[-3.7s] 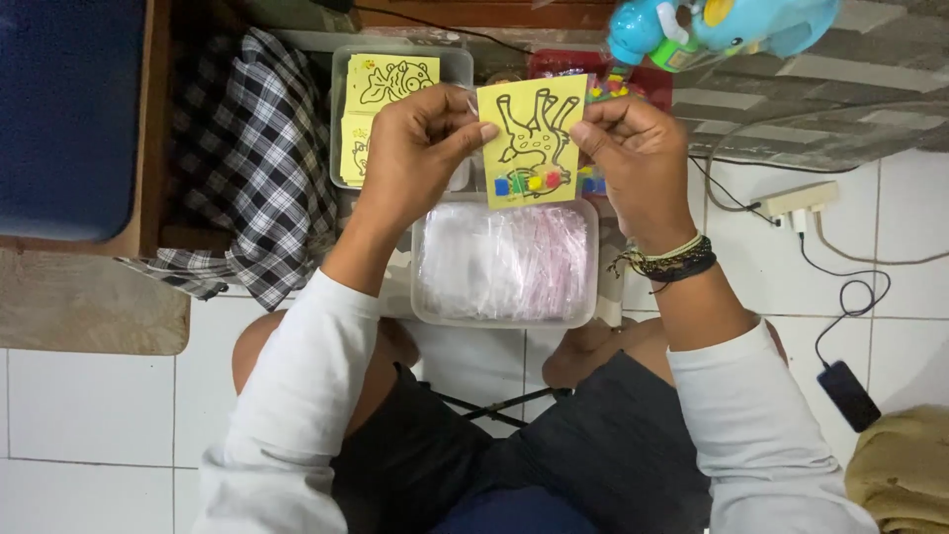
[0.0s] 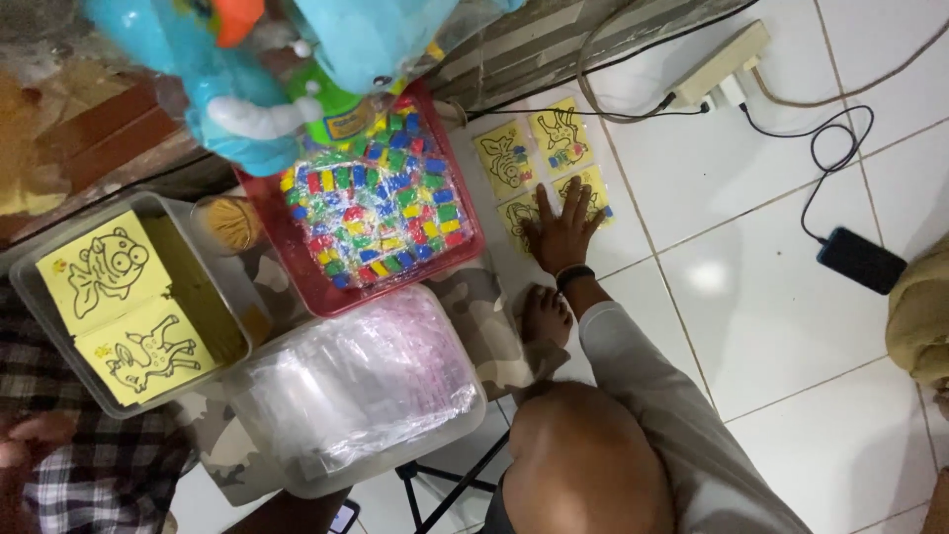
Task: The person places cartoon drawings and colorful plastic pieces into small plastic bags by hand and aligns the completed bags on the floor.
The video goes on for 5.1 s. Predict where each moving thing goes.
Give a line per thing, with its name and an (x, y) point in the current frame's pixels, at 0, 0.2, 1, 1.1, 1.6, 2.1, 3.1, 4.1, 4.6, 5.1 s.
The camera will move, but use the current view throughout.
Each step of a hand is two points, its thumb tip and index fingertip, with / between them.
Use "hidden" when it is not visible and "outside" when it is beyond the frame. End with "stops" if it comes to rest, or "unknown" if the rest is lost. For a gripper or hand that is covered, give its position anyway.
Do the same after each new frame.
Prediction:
bagged yellow deer card kit: (583, 197) (582, 187) (564, 237) stops
small clear plastic bag: hidden hidden hidden hidden (351, 391) (260, 438) (103, 422) outside outside (118, 444)
yellow deer drawing card: (145, 353) (145, 353) (145, 353) (145, 353) (145, 353) (145, 353) (145, 353) (145, 353) (130, 375) (36, 520)
right hand: (523, 222)/(541, 183) (535, 210)/(556, 167) (371, 381)/(343, 348) (385, 368)/(371, 333) (370, 427)/(338, 374) (271, 411)/(259, 392) (245, 394)/(238, 374) (212, 311)/(195, 298) (202, 329)/(233, 338) (158, 425)/(223, 408)

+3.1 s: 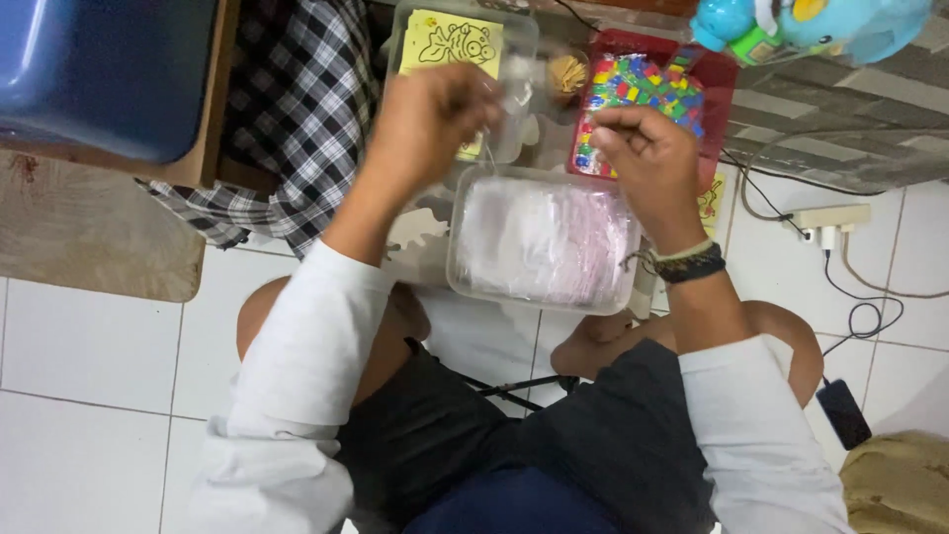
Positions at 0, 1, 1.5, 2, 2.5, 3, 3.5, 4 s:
small clear plastic bag: (501, 104) (423, 48) (405, 40) (535, 114) (564, 157) (564, 171) (565, 169) (587, 171)
yellow deer drawing card: (469, 142) (469, 142) (516, 95) (690, 68) (670, 112) (675, 98) (651, 133) (599, 166)
left hand: (513, 161)/(518, 140) (420, 66)/(413, 50) (404, 48)/(397, 40) (515, 140)/(516, 127) (550, 182)/(569, 153) (550, 196)/(572, 151) (548, 197)/(575, 165) (560, 196)/(574, 178)
right hand: (582, 153)/(586, 139) (474, 123)/(480, 104) (559, 106)/(577, 123) (754, 73)/(767, 92) (716, 107)/(735, 109) (720, 101)/(730, 96) (697, 117)/(700, 112) (639, 147)/(656, 136)

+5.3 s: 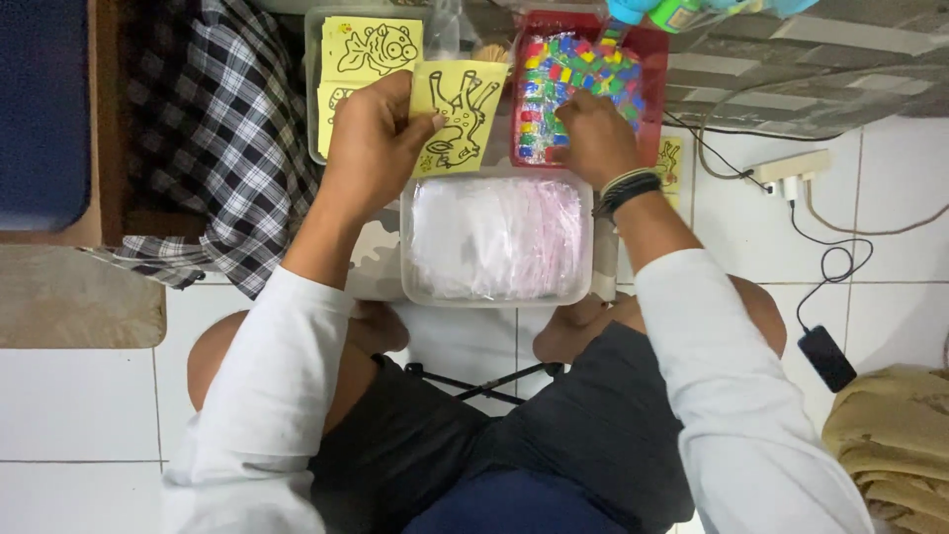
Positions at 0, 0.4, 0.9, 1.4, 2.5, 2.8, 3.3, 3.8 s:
small clear plastic bag: (457, 107) (450, 106) (459, 107) (504, 132) (442, 82) (398, 72) (385, 74) (383, 72)
yellow deer drawing card: (457, 116) (449, 115) (458, 116) (498, 147) (442, 90) (397, 80) (385, 80) (383, 78)
strip of colorful plastic pieces: hidden (571, 132) (599, 103) (599, 95) (444, 78) (402, 69) (387, 71) (380, 73)
left hand: (436, 119)/(425, 124) (427, 117)/(424, 114) (435, 122)/(434, 110) (472, 155)/(458, 151) (421, 101)/(417, 77) (378, 93)/(359, 89) (361, 97)/(348, 84) (355, 100)/(343, 78)
right hand: (558, 154)/(560, 113) (573, 157)/(572, 128) (618, 91)/(589, 84) (610, 83)/(605, 56) (575, 79)/(572, 57) (531, 66)/(527, 60) (508, 43)/(522, 38) (500, 45)/(518, 35)

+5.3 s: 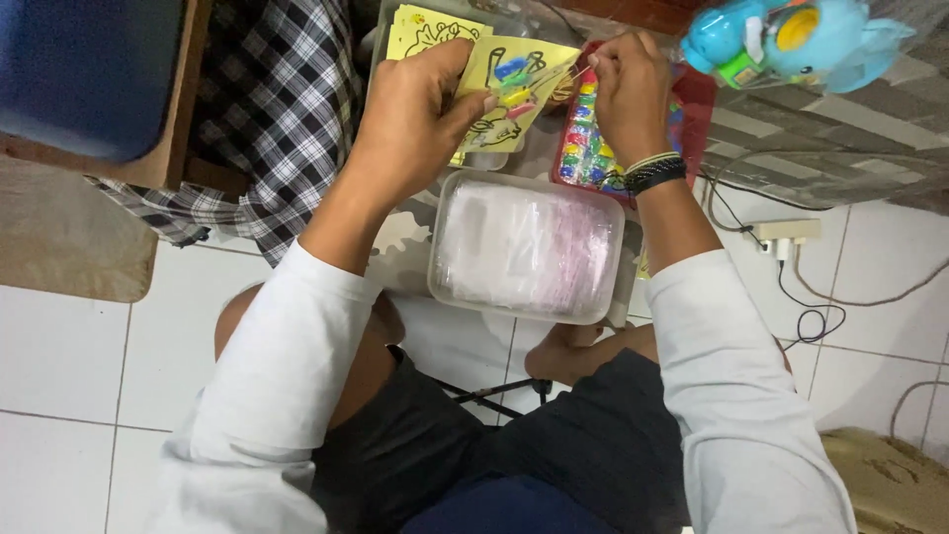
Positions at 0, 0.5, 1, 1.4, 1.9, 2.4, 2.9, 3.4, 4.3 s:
small clear plastic bag: (516, 89) (546, 114) (604, 165) (598, 173) (594, 165) (585, 161) (584, 142) (596, 141) (580, 138)
yellow deer drawing card: (513, 95) (541, 127) (586, 179) (582, 188) (584, 184) (580, 181) (579, 172) (588, 171) (577, 157)
strip of colorful plastic pieces: (515, 86) (543, 121) (583, 176) (590, 184) (589, 183) (567, 206) (568, 191) (578, 199) (567, 186)
thin wooden stick: (571, 76) (716, 79) (635, 142) hidden hidden hidden hidden hidden hidden
left hand: (481, 102)/(473, 88) (512, 135)/(513, 122) (550, 187)/(546, 181) (561, 196)/(572, 178) (567, 186)/(586, 154) (575, 141)/(590, 146) (555, 121)/(562, 94) (569, 155)/(576, 65) (556, 134)/(569, 101)
right hand: (598, 58)/(602, 63) (782, 48)/(790, 63) (652, 128)/(667, 127) (620, 154)/(628, 153) (633, 164)/(641, 156) (630, 153)/(701, 52) (636, 132)/(623, 142) (657, 122)/(639, 132) (619, 150)/(632, 108)

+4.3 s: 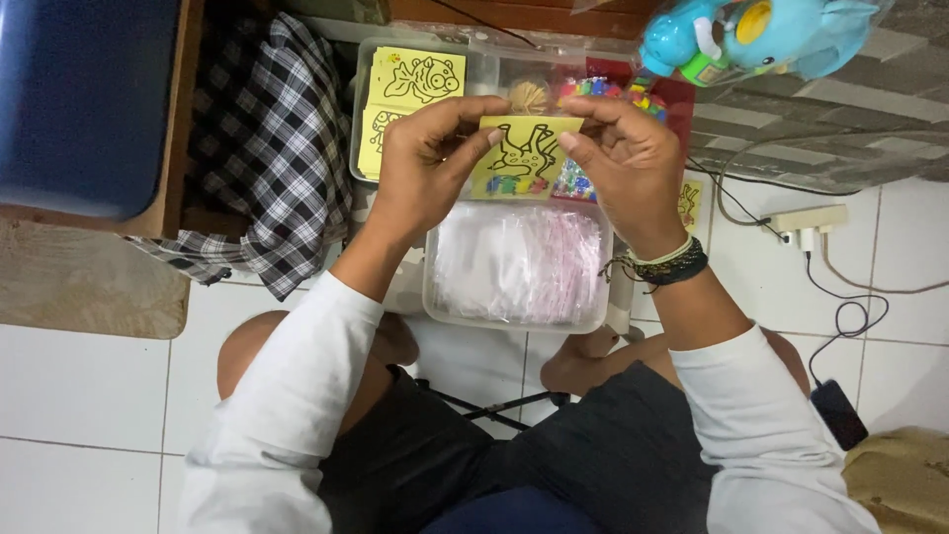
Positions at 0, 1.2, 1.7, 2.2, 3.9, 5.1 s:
small clear plastic bag: (522, 139) (529, 153) (562, 143) (789, 204) (658, 319) hidden
yellow deer drawing card: (522, 157) (529, 155) (562, 143) (789, 204) (658, 319) hidden
strip of colorful plastic pieces: (516, 185) (531, 189) (565, 182) (762, 225) (649, 338) hidden
left hand: (497, 137)/(503, 106) (485, 136)/(476, 137) (502, 127)/(497, 117) (455, 156)/(451, 139) (410, 162)/(395, 182) (497, 285)/(513, 239)
right hand: (564, 146)/(568, 105) (565, 148)/(569, 128) (598, 137)/(604, 120) (804, 192)/(814, 188) (675, 322)/(677, 321) (659, 213)/(661, 194)

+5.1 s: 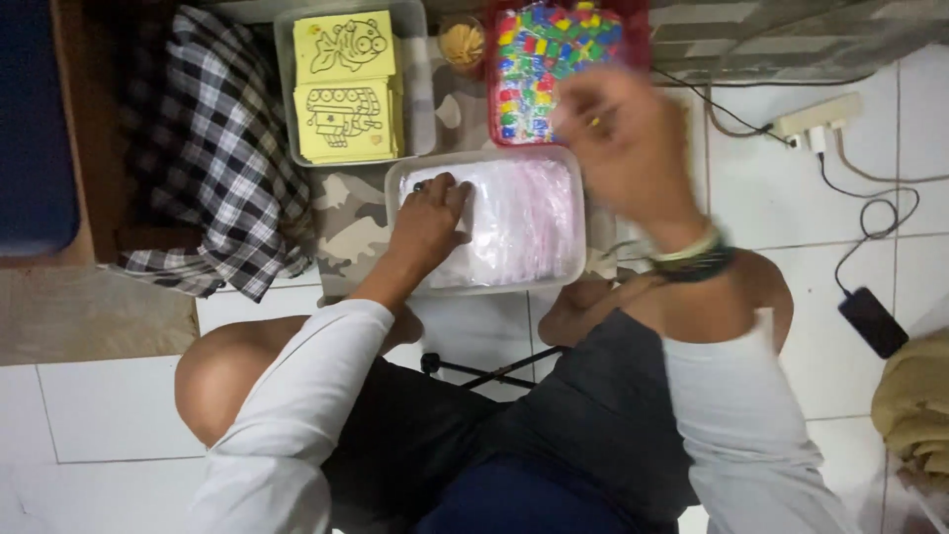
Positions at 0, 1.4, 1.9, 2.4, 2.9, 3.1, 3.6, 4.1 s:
small clear plastic bag: hidden (484, 147) (441, 117) (452, 130) (364, 88) (303, 52) (249, 41) (252, 42)
left hand: (460, 236)/(465, 184) (476, 182)/(455, 167) (457, 165)/(463, 159) (452, 178)/(450, 165) (344, 108)/(343, 95) (290, 77)/(280, 65) (247, 69)/(230, 53) (249, 65)/(229, 44)
right hand: (568, 119)/(562, 96) (508, 120)/(505, 100) (484, 97)/(478, 105) (460, 176)/(455, 147) (483, 93)/(478, 84) (425, 106)/(418, 84) (387, 69)/(382, 47) (376, 106)/(377, 43)

